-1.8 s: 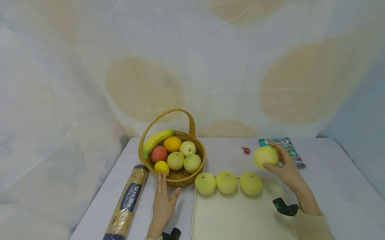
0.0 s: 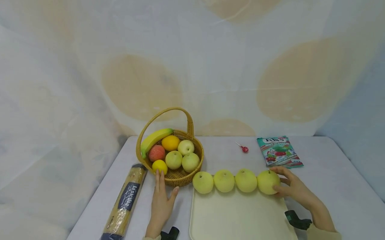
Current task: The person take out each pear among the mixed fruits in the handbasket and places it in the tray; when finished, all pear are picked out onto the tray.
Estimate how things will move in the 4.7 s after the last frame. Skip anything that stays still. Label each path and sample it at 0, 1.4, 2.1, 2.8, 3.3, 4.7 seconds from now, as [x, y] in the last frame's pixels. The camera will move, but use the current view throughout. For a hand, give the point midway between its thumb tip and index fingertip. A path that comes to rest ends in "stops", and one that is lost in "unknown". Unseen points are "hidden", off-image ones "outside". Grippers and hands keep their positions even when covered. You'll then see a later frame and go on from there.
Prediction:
right hand: [271, 176] [224, 156] [202, 152] [195, 152] [189, 154] [184, 157]

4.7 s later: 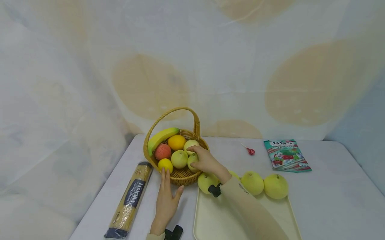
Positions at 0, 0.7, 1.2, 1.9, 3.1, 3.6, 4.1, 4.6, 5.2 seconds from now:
yellow-green pear: [196, 163] [194, 164] [194, 164] [192, 161] [206, 162] [211, 167] [211, 178] [209, 194] [209, 203]
right hand: [190, 157] [188, 163] [187, 161] [188, 156] [204, 159] [209, 166] [209, 178] [206, 194] [205, 204]

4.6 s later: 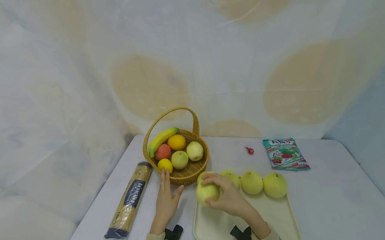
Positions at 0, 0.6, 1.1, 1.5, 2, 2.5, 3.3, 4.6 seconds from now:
yellow-green pear: [208, 193] [209, 202] [208, 206] stops
right hand: [205, 193] [205, 203] [202, 205] [201, 201] [200, 180] [197, 170] [193, 158] [186, 155]

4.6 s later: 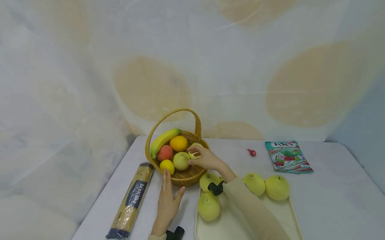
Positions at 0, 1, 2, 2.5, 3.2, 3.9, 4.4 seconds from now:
right hand: [188, 156] [181, 151] [178, 153] [177, 156] [179, 158] [180, 155] [184, 152]

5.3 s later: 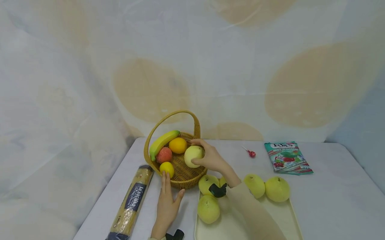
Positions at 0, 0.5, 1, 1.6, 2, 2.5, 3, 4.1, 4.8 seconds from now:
yellow-green pear: [194, 157] [197, 157] [204, 162] [215, 169] [221, 177] [228, 183] [232, 187] [232, 196] [230, 204]
right hand: [192, 151] [196, 151] [202, 156] [214, 164] [219, 170] [225, 177] [230, 182] [228, 192] [225, 204]

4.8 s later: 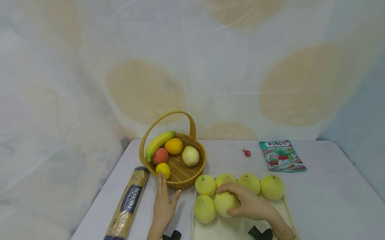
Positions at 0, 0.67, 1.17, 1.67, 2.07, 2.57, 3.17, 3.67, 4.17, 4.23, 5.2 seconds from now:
right hand: [222, 203] [222, 210] [223, 211] [223, 207] [226, 194] [224, 183] [216, 163] [209, 155] [206, 152] [205, 152] [194, 150]

